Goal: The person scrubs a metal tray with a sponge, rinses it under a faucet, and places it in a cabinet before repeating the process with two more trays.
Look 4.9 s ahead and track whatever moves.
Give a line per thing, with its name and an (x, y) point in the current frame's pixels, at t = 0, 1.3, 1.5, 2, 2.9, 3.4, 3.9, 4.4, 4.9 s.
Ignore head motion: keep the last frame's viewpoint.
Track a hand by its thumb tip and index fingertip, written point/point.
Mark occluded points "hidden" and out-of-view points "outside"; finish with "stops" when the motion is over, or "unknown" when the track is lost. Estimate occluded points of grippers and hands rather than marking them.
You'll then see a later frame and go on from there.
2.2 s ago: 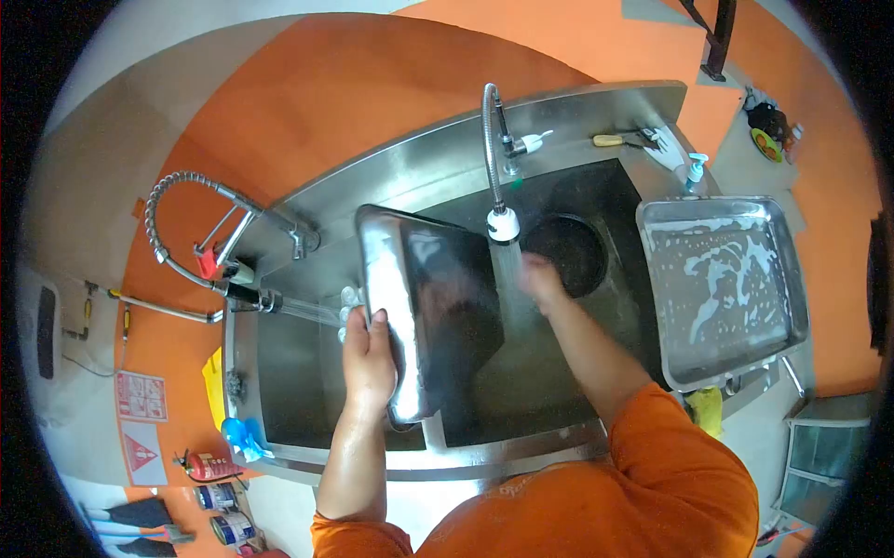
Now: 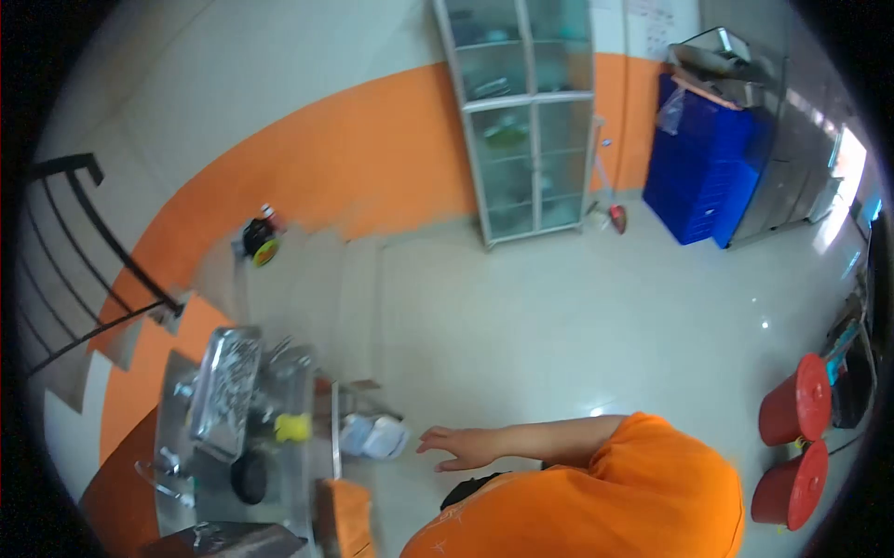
rectangular steel tray: (230, 541) (669, 246) (662, 211) (630, 160) (555, 154) (529, 88) (481, 78) (484, 83) (491, 89)
frosted glass cabinet door: (485, 47) (485, 47) (485, 47) (481, 37) (411, 62) stops
left hand: (253, 544)/(230, 550) (539, 137)/(536, 136) (541, 96)/(536, 91) (529, 48)/(524, 47) (415, 79)/(411, 82) (412, 230)/(415, 230) (382, 268)/(383, 275) (379, 212)/(377, 220) (376, 121)/(371, 131)
right hand: (455, 459)/(433, 437) (677, 273)/(680, 272) (673, 230)/(675, 232) (647, 171)/(649, 175) (589, 139)/(582, 132) (559, 80)/(557, 75) (499, 77)/(491, 70) (500, 92)/(494, 75) (537, 128)/(540, 117)

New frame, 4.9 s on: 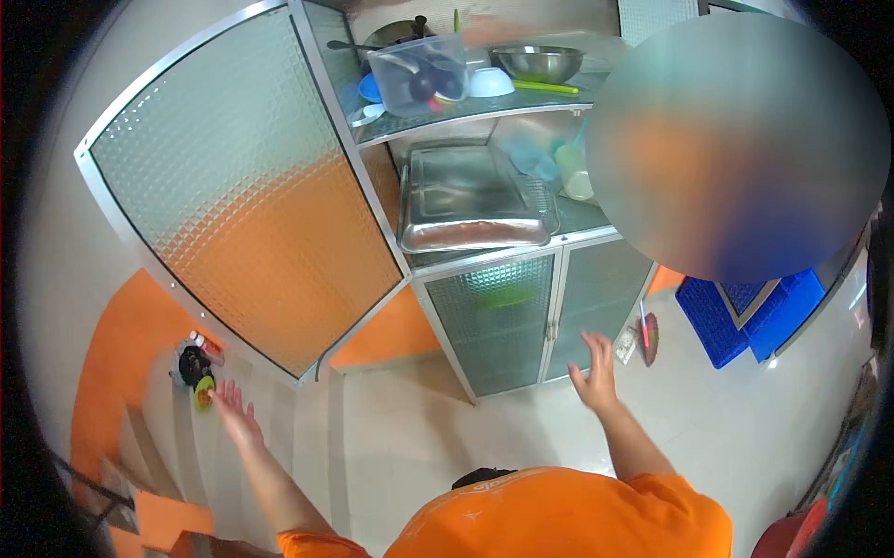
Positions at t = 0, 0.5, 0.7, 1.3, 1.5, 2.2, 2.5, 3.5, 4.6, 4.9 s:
left hand: (214, 396)/(223, 384) outside outside unknown
right hand: (570, 368)/(582, 340) (603, 430)/(604, 420) (557, 429)/(552, 420) outside outside unknown

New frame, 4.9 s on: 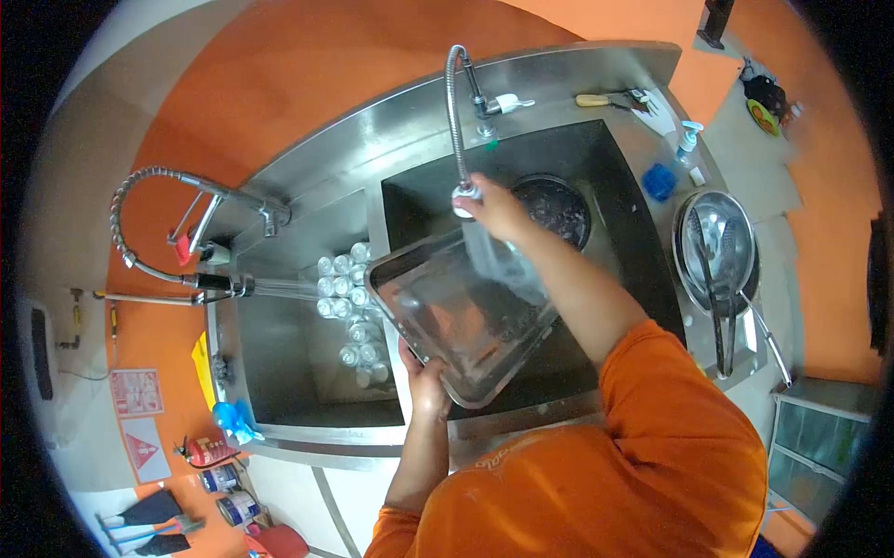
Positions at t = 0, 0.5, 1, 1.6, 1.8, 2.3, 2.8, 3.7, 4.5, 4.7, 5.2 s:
rectangular steel tray: (465, 314) (493, 286) (463, 290) (426, 303) (418, 308) (499, 303) (584, 233) (591, 223) (591, 212) (568, 203) (522, 207)
left hand: (444, 362)/(411, 326) (463, 328)/(434, 293) (449, 330)/(414, 295) (425, 378)/(370, 342) (408, 392)/(360, 357) (428, 374)/(425, 353) (483, 275)/(485, 275) (510, 229)/(477, 242) (502, 238)/(480, 238) (494, 248)/(495, 249) (450, 257)/(460, 254)
right hand: (455, 202)/(465, 185) (429, 207)/(436, 202) (481, 194)/(490, 168) (473, 218)/(472, 214) (482, 224)/(489, 213) (584, 245)/(582, 236) (673, 219)/(671, 180) (662, 270)/(671, 222) (647, 282)/(668, 240) (620, 277)/(645, 248) (595, 262)/(607, 243)

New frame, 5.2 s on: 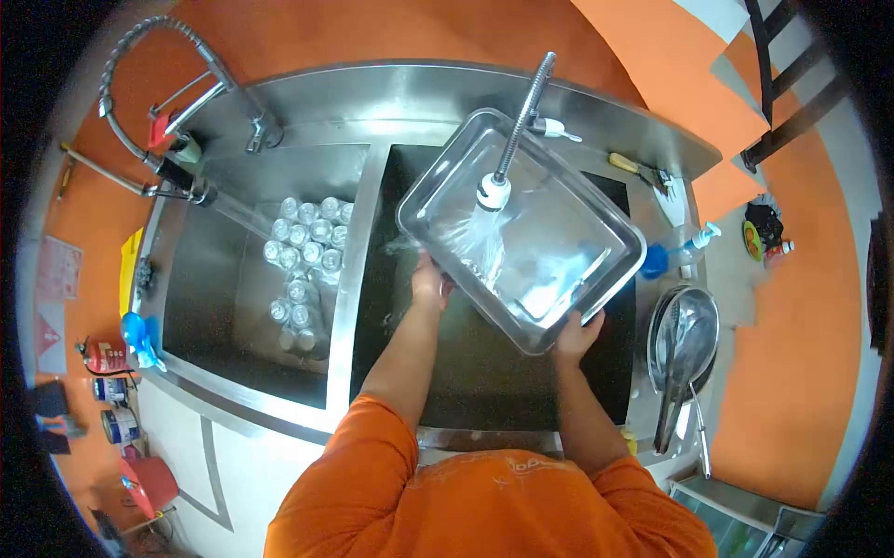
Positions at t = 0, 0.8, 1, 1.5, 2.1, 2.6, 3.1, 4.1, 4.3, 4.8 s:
rectangular steel tray: (522, 232) (520, 243) (495, 252) (410, 247) (418, 256) (418, 279) (427, 290) (516, 304) (512, 295) (511, 279)
flexible faucet spout with white nozzle: (518, 128) (518, 128) (518, 128) (518, 128) (517, 119) (495, 111) stops
left hand: (432, 251)/(442, 252) (432, 259)/(438, 253) (438, 268)/(445, 262) (386, 302)/(364, 276) (387, 313)/(371, 291) (390, 320)/(358, 287) (392, 325)/(366, 298) (527, 306)/(515, 258) (548, 295)/(542, 251) (501, 216)/(487, 186)
right hand: (574, 311)/(591, 298) (576, 319)/(587, 308) (558, 319)/(565, 310) (489, 264)/(505, 250) (477, 183)/(499, 177) (439, 191)/(465, 163) (457, 228)/(487, 191) (596, 331)/(585, 346) (595, 324)/(582, 340) (577, 321)/(561, 336)

